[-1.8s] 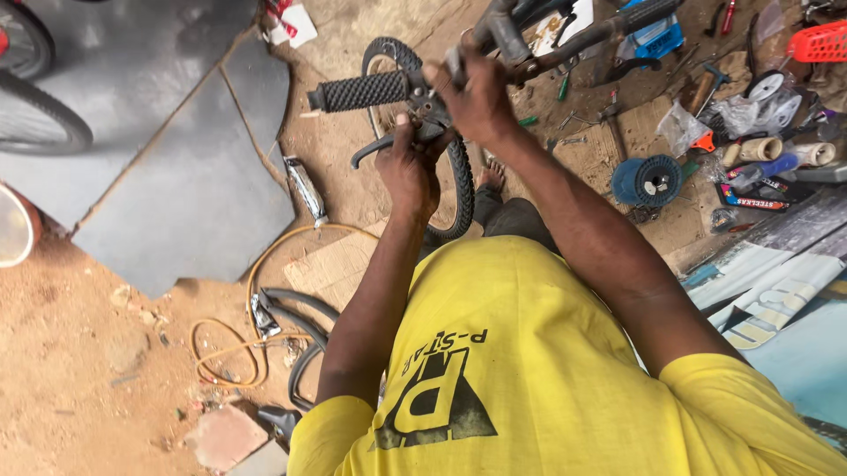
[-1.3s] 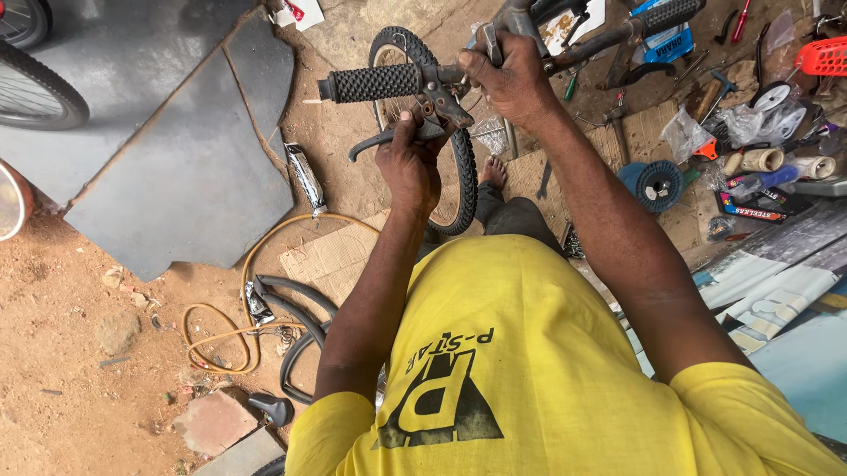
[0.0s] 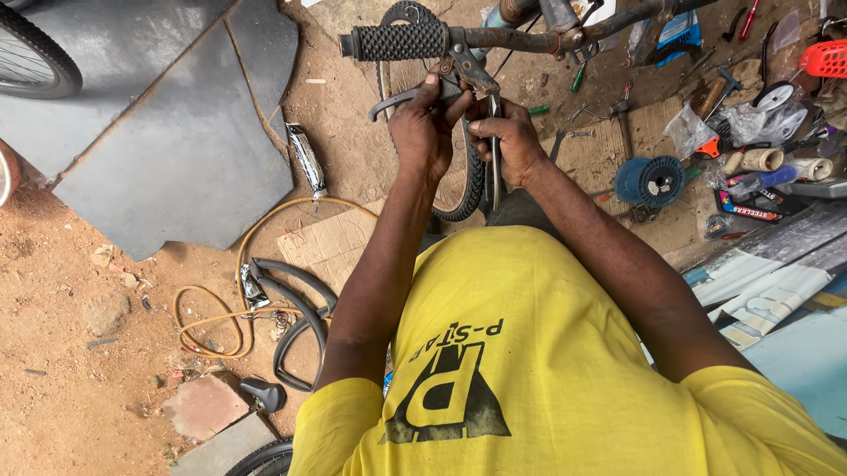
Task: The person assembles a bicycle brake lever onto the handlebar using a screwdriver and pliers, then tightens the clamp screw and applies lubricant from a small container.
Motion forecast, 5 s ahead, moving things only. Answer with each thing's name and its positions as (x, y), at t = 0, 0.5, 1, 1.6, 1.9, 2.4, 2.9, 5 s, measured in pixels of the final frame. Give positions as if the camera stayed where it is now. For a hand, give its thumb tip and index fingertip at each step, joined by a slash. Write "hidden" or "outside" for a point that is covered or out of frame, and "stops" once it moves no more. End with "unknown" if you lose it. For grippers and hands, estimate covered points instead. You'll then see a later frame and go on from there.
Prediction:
worn dark brake lever: (398, 99) (405, 86) (407, 78) (401, 113) (408, 120) (308, 234) hidden hidden
new black brake lever: (735, 24) (735, 24) (735, 24) (735, 24) (735, 24) hidden hidden outside
metal pliers: (495, 143) (477, 135) (458, 80) (464, 93) (565, 148) (591, 237) (646, 266) (840, 60)
left hand: (429, 81)/(444, 85) (437, 80)/(444, 81) (444, 84)/(443, 78) (427, 111)/(435, 106) (433, 128)/(437, 132) (328, 225)/(337, 239) (510, 195)/(513, 184) unknown
right hand: (478, 127)/(474, 118) (468, 143)/(471, 130) (475, 73)/(453, 57) (465, 96)/(447, 69) (536, 135)/(539, 118) (577, 238)/(584, 225) (644, 279)/(644, 266) outside

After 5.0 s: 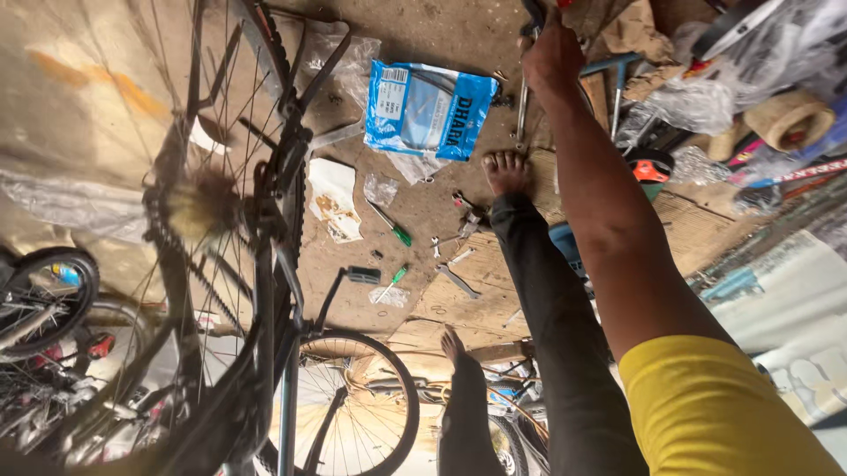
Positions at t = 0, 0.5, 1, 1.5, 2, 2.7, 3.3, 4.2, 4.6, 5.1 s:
black bicycle: (271, 278) (271, 278) outside outside outside outside outside outside outside outside
new black brake lever: (533, 16) (491, 131) outside outside outside outside outside outside outside outside
metal pliers: (524, 95) (535, 186) outside outside outside outside outside outside outside outside
right hand: (519, 44)/(550, 16) (490, 157)/(494, 156) outside outside outside outside outside outside outside outside

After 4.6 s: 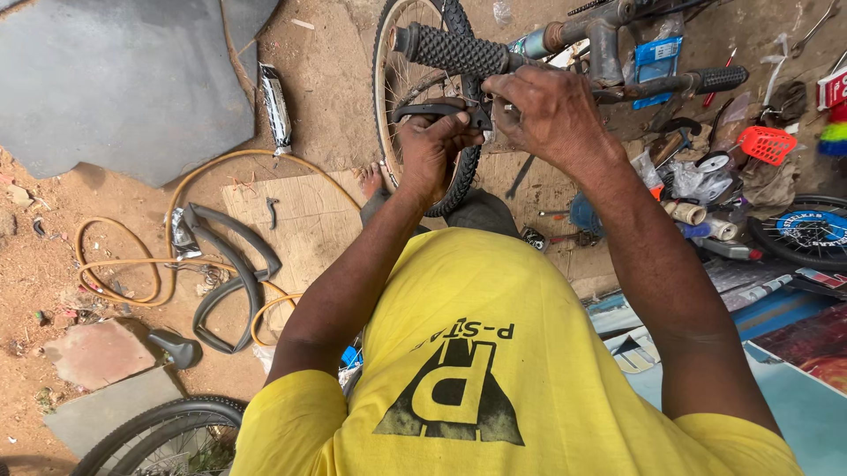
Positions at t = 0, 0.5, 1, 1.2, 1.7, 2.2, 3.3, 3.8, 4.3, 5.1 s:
black bicycle: (605, 40) (592, 41) (603, 61) (605, 64) (594, 59) (598, 53) (600, 48) (609, 68) (610, 77) (619, 67)
new black brake lever: (439, 111) (441, 112) (444, 110) (445, 113) (441, 114) (443, 114) (450, 119) (455, 113) (466, 117) (471, 116)
metal pliers: (508, 108) (510, 108) (506, 106) (504, 103) (510, 102) (513, 97) (522, 94) (548, 123) stops
left hand: (461, 114)/(465, 108) (468, 116)/(469, 108) (463, 113)/(466, 106) (462, 113)/(464, 103) (462, 116)/(464, 106) (461, 115)/(464, 106) (472, 122)/(467, 107) (481, 119)/(476, 107) (495, 120)/(491, 113) (496, 122)/(488, 111)
right hand: (495, 107)/(488, 82) (496, 105)/(487, 83) (495, 103)/(488, 84) (494, 102)/(490, 82) (494, 102)/(486, 85) (495, 101)/(487, 82) (492, 98)/(489, 88) (528, 84)/(520, 74) (527, 91)/(517, 84) (526, 75)/(527, 84)

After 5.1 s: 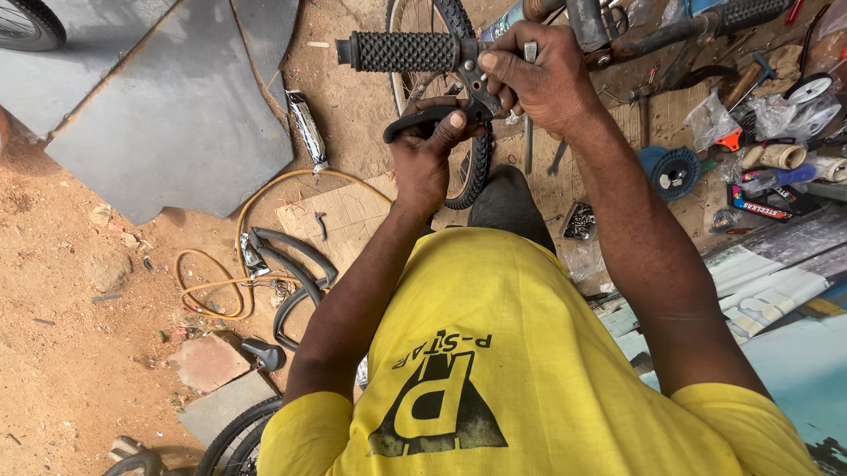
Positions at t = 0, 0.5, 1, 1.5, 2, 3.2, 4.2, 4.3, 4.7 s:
black bicycle: (588, 24) (584, 22) (576, 23) (561, 13) (545, 4) (533, 21) (564, 2) (554, 11) (590, 58)
new black brake lever: (431, 116) (430, 122) (427, 117) (421, 108) (413, 98) (397, 69) (424, 101) (453, 119) (544, 157)
metal pliers: (529, 106) (527, 109) (521, 109) (512, 86) (523, 113) (453, 171) (484, 191) (466, 180) (467, 175)
left hand: (460, 116)/(456, 104) (455, 120)/(452, 107) (458, 113)/(458, 103) (455, 109)/(455, 96) (452, 99)/(451, 86) (407, 154)/(428, 119) (385, 133)/(383, 107) (398, 162)/(410, 135) (471, 219)/(503, 163)
right hand: (484, 58)/(493, 65) (482, 80)/(485, 83) (466, 84)/(485, 80) (467, 81)/(484, 76) (473, 69)/(485, 67) (432, 166)/(429, 150) (484, 139)/(481, 130) (493, 134)/(493, 125) (526, 143)/(520, 126)

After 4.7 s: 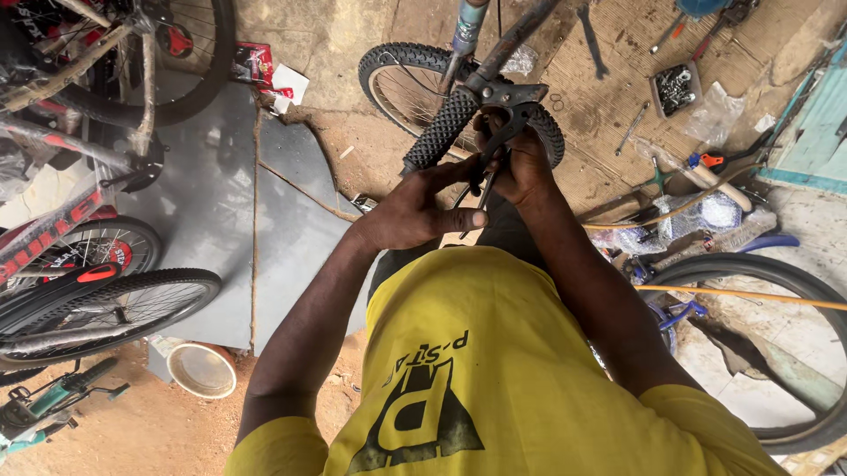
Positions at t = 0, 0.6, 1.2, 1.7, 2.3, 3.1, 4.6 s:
black bicycle: (483, 40) outside outside outside outside outside (504, 18)
new black brake lever: (498, 139) (525, 113) (528, 110) (521, 108) (523, 110) (528, 116) (443, 138)
metal pliers: (484, 182) (490, 156) (497, 154) (505, 154) (525, 151) hidden (495, 146)
left hand: (480, 224)/(480, 164) (528, 81)/(543, 35) (527, 95)/(554, 51) (512, 96)/(546, 52) (515, 73)/(544, 19) (517, 86)/(557, 36) (477, 105)/(463, 73)
right hand: (507, 124)/(494, 116) (537, 81)/(519, 77) (537, 75)/(511, 71) (545, 74)/(510, 94) (549, 75)/(511, 92) (536, 65)/(513, 73) (494, 180)/(477, 148)

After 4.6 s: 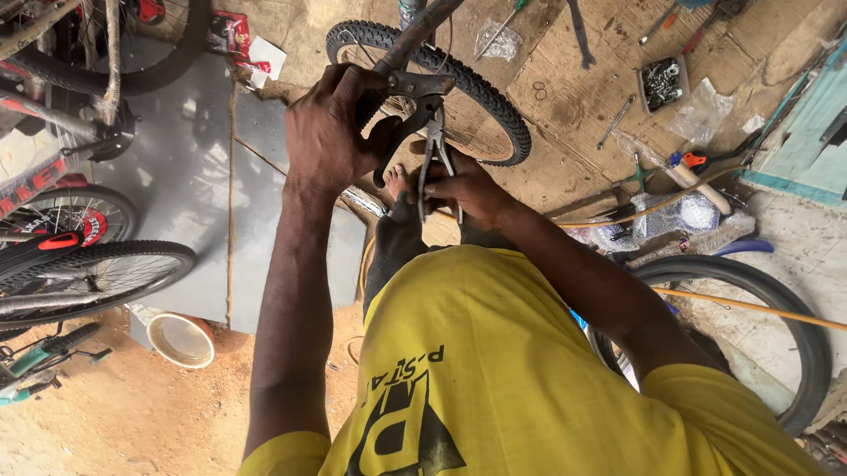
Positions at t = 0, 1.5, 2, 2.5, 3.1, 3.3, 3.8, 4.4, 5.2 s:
black bicycle: (421, 26) hidden hidden (348, 96) (361, 60) (374, 55) (374, 68) (379, 64) (382, 51)
metal pliers: (435, 152) (423, 144) (397, 162) (421, 175) (386, 174) (354, 203) (374, 216) (362, 214) (354, 210)
right hand: (432, 189)/(418, 152) (423, 161)/(401, 158) (392, 165)/(379, 169) (408, 189)/(400, 163) (366, 183)/(362, 175) (334, 179)/(337, 176) (349, 197)/(348, 201) (341, 190)/(338, 197) (332, 188)/(333, 189)

